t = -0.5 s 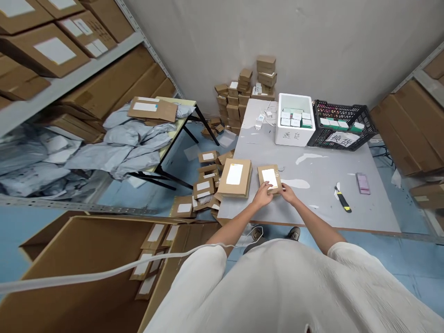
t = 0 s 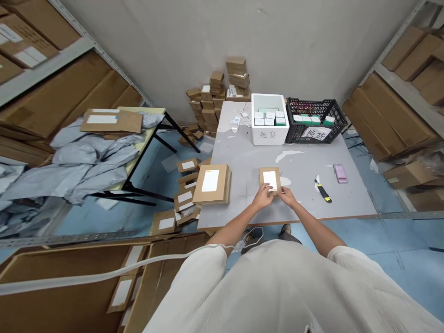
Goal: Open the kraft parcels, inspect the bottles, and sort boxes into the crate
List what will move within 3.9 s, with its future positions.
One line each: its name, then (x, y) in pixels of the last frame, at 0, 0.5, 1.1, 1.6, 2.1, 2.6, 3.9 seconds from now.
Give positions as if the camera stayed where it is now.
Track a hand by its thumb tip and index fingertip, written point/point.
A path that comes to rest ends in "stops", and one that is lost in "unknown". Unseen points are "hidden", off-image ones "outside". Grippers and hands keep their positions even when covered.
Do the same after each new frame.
small kraft parcel with white label: (270, 180) (295, 180) (297, 182) (292, 187) (291, 188) (290, 180) (295, 177)
left hand: (270, 196)/(273, 188) (297, 194)/(299, 187) (294, 199)/(296, 193) (286, 196)/(286, 188) (283, 186)/(275, 177) (281, 185)/(274, 177) (286, 183)/(277, 169)
right hand: (277, 193)/(276, 190) (301, 192)/(301, 189) (303, 181)/(300, 171) (305, 186)/(303, 180) (300, 182)/(303, 177) (303, 181)/(303, 177) (307, 178)/(310, 168)

